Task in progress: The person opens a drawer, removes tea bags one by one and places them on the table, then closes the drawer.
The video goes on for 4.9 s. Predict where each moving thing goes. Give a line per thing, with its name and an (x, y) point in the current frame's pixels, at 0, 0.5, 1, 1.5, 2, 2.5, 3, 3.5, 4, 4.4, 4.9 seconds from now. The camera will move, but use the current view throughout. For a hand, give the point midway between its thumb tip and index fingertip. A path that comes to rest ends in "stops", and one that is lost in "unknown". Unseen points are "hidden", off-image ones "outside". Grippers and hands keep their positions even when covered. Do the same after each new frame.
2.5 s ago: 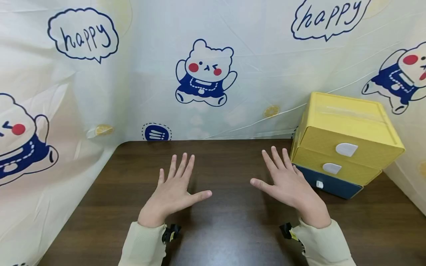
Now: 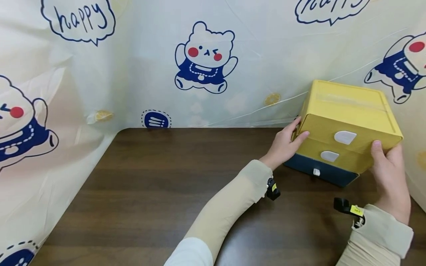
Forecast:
yellow and blue drawer cabinet: (345, 129) (339, 129) (318, 129) (286, 126) (260, 125) (237, 126) (231, 125) (226, 117) stops
yellow drawer with white handle: (346, 136) (340, 137) (318, 138) (286, 133) (260, 134) (239, 132) (234, 129) stops
left hand: (299, 124) (295, 124) (272, 126) (244, 126) (221, 129) (201, 130) (196, 128) (191, 118) (198, 114) (196, 115) (195, 115)

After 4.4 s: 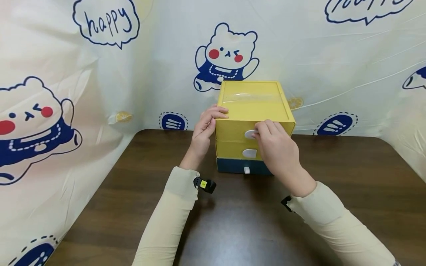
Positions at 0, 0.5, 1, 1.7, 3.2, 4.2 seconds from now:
yellow drawer with white handle: (250, 132) (251, 134) (254, 141) (254, 151) (259, 165) (259, 165)
black tea bag with barcode: hidden hidden hidden (266, 150) (266, 150) (269, 168)
right hand: (248, 133) (249, 138) (250, 149) (253, 170) (279, 140) (248, 150)

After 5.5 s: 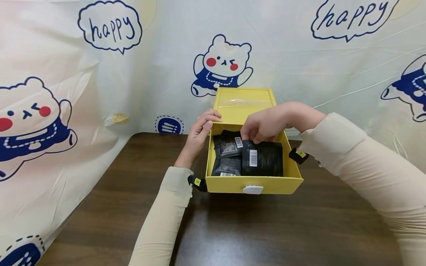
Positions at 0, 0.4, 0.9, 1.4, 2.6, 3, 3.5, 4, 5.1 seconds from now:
black tea bag with barcode: (262, 159) (286, 130) (318, 126) (312, 149) (313, 176) stops
black tea bag with barcode: (228, 145) (228, 145) (228, 145) (228, 145) (228, 145) (228, 145) (228, 145) (228, 145) (236, 162)
right hand: (245, 144) (272, 111) (307, 113) (305, 138) (305, 167) (297, 143) (277, 112) (234, 132) (229, 153)

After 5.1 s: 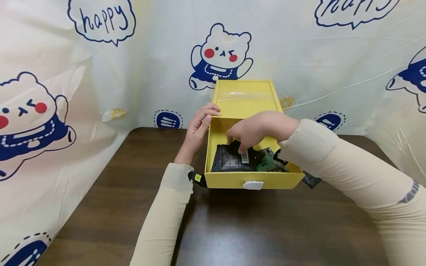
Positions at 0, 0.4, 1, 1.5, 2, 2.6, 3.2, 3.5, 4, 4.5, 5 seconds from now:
black tea bag with barcode: (235, 158) (234, 162) (229, 161) (232, 158) (241, 149) (277, 117) (313, 119) (312, 136) (309, 158) (310, 167) (307, 170)
right hand: (228, 149) (228, 149) (221, 150) (224, 149) (237, 133) (275, 100) (315, 109) (314, 127) (311, 152) (311, 162) (312, 155)

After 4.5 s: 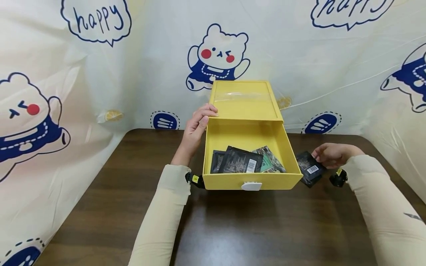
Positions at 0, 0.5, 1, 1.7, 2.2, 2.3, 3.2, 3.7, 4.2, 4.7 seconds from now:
right hand: (308, 161) (309, 155) (296, 115) (254, 104) (228, 126) (224, 131) (221, 147) (225, 152) (224, 153) (224, 148)

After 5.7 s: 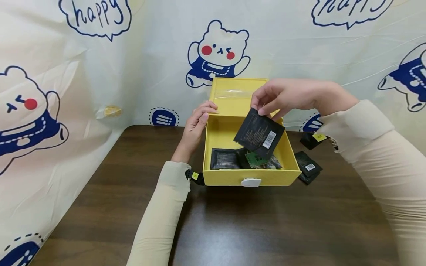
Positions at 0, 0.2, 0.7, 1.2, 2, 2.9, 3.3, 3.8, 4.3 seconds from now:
black tea bag with barcode: (260, 134) (271, 120) (299, 112) (314, 128) (312, 161) stops
right hand: (251, 113) (267, 100) (301, 98) (317, 116) (314, 152) (301, 121) (275, 95) (240, 108) (231, 138)

